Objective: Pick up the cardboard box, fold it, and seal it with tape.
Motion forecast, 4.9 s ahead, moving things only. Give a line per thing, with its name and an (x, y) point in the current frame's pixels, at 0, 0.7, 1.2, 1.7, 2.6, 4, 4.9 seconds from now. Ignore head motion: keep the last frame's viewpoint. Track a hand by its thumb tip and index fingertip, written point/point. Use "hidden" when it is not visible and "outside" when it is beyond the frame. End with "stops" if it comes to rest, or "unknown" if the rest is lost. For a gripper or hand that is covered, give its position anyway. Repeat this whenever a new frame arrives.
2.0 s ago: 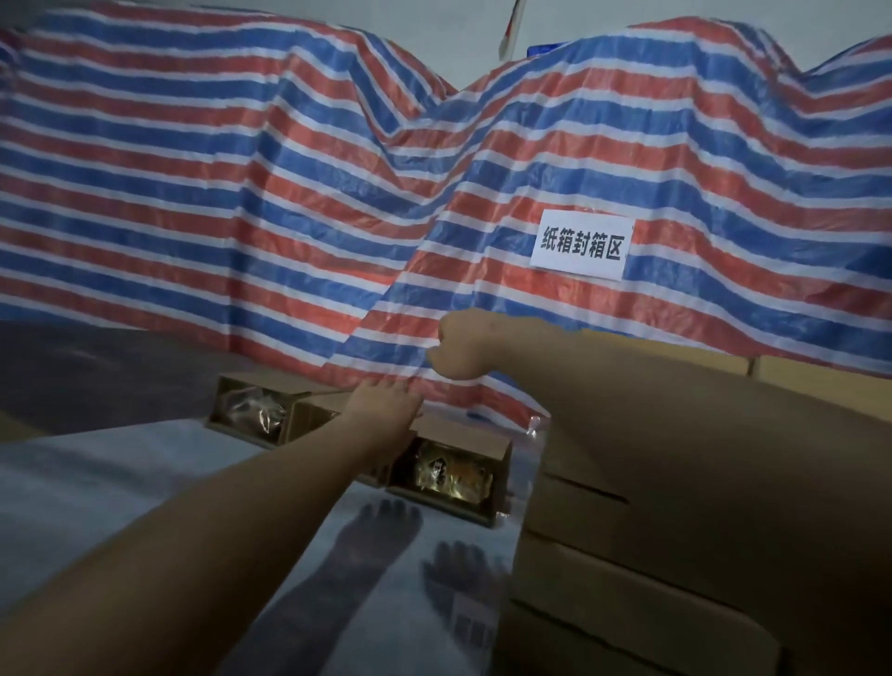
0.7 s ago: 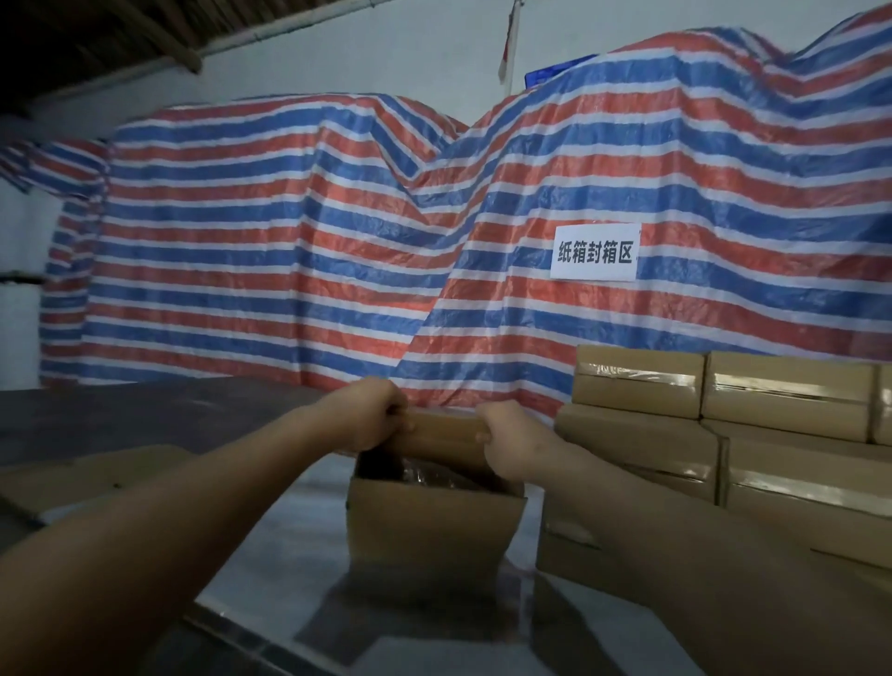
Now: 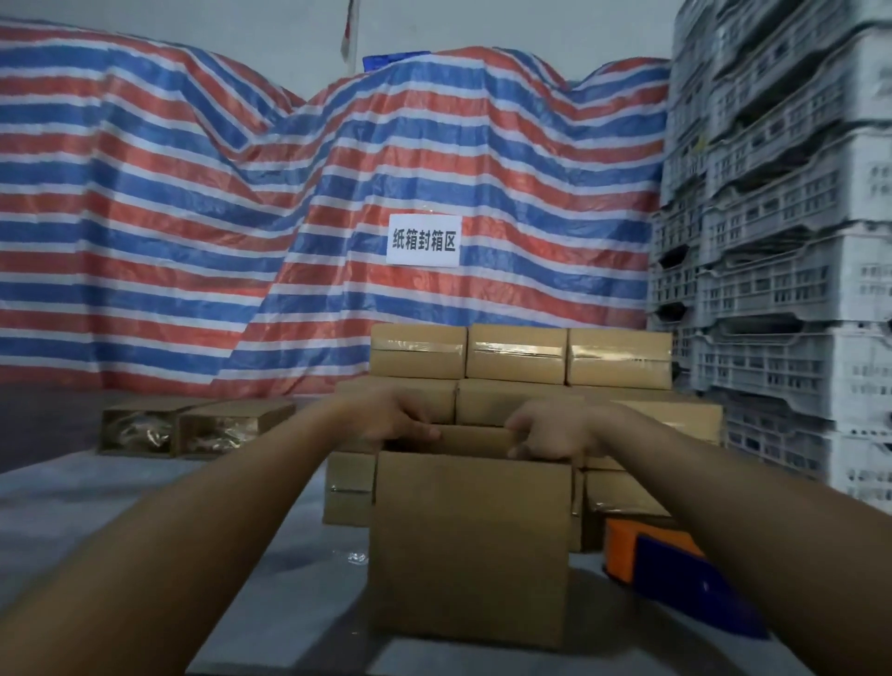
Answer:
brown cardboard box: (471, 537) (493, 535) (491, 535) (496, 537) (494, 540) (489, 547) (489, 554)
left hand: (442, 433)/(430, 446) (430, 424)/(450, 448) (392, 453)/(439, 483) (406, 451)/(446, 477) (422, 475)/(437, 469) (429, 463)/(444, 469) (415, 467)/(420, 434)
right hand: (504, 453)/(506, 457) (539, 405)/(520, 422) (567, 457)/(536, 487) (573, 461)/(545, 490) (579, 444)/(532, 472) (553, 461)/(533, 470) (540, 482)/(526, 467)

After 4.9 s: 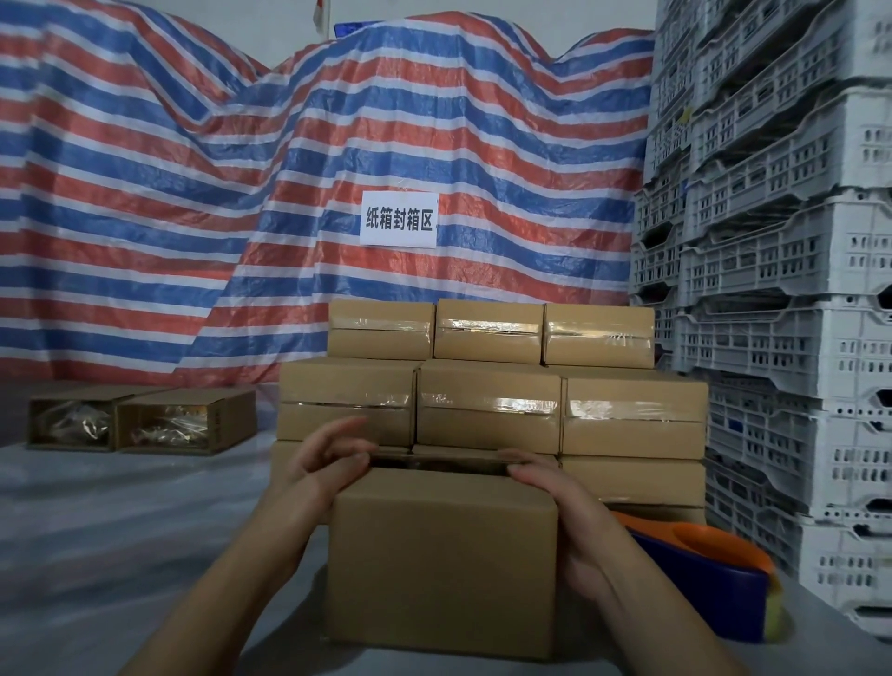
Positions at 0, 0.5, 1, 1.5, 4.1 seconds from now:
brown cardboard box: (442, 557) (443, 557) (453, 567) (453, 572) (450, 518)
blue and orange tape dispenser: (704, 576) (704, 576) (704, 576) (658, 567) (455, 391)
left hand: (361, 456)/(368, 418) (357, 454)/(378, 443) (500, 506)/(488, 450) (500, 509)/(483, 452) (325, 456)/(327, 469)
right hand: (505, 471)/(492, 454) (503, 467)/(489, 451) (501, 464)/(490, 461) (606, 524)/(654, 522) (421, 381)/(467, 402)

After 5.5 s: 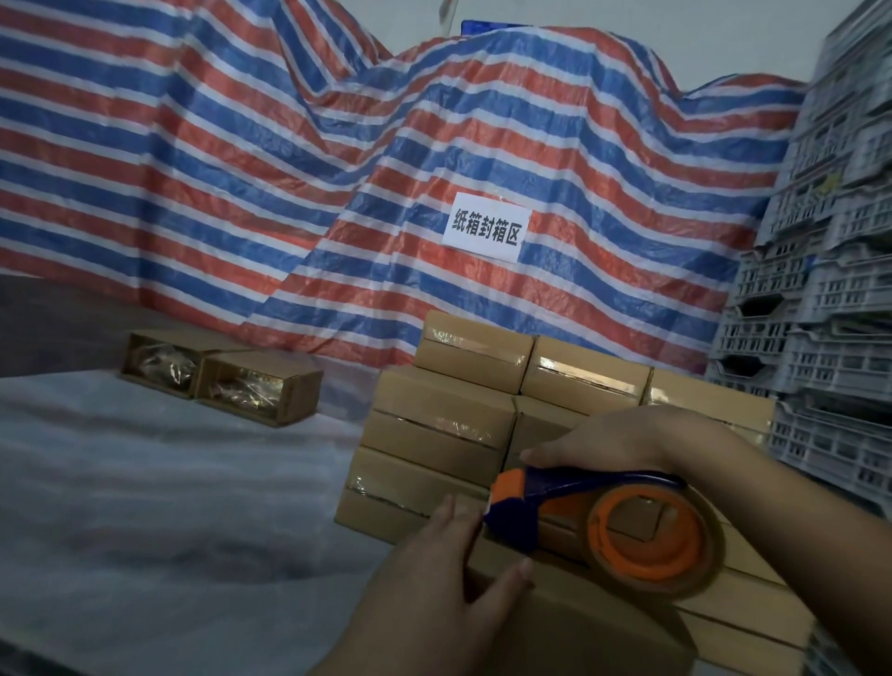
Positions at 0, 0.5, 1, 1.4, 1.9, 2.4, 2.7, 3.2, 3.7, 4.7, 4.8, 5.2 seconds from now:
brown cardboard box: hidden hidden (586, 614) (590, 614) (541, 587) (548, 602) (555, 618) (552, 622) (532, 614) (546, 629) (546, 636) (542, 597)
blue and orange tape dispenser: hidden hidden (738, 561) (813, 632) (861, 645) outside outside outside stops

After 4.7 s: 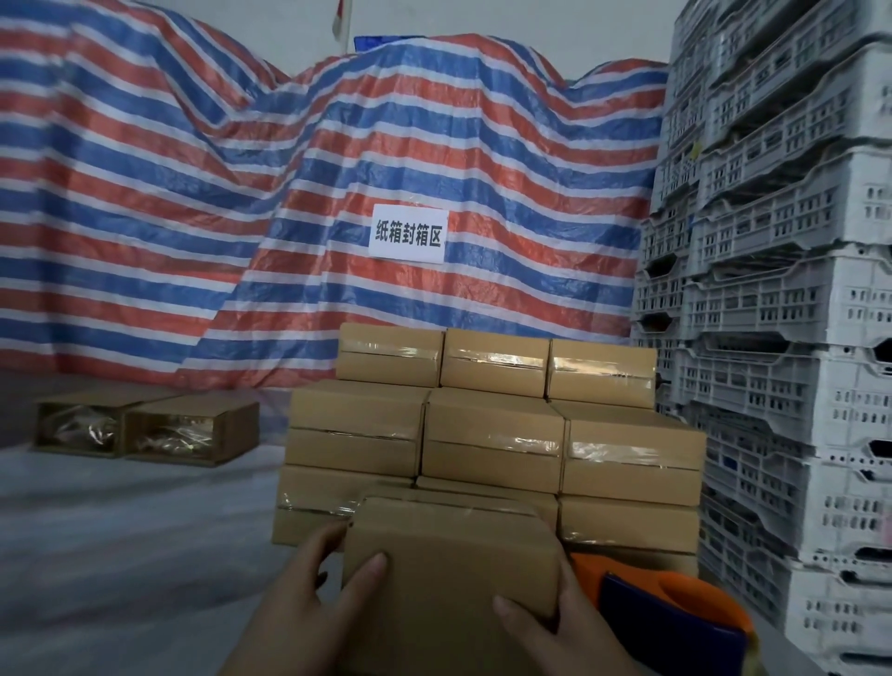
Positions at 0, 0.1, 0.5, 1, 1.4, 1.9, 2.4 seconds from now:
brown cardboard box: (449, 585) (449, 590) (440, 558) (391, 312) (379, 337) (372, 359) (371, 360)
left hand: (383, 565)/(363, 519) (387, 559)/(360, 503) (382, 520)/(369, 485) (340, 253)/(334, 283) (345, 299)/(338, 313) (340, 302)/(335, 331) (321, 279)/(327, 317)
right hand: (479, 592)/(534, 499) (479, 592)/(532, 506) (464, 601)/(509, 495) (438, 284)/(457, 300) (427, 285)/(421, 329) (429, 291)/(441, 358) (471, 295)/(465, 344)

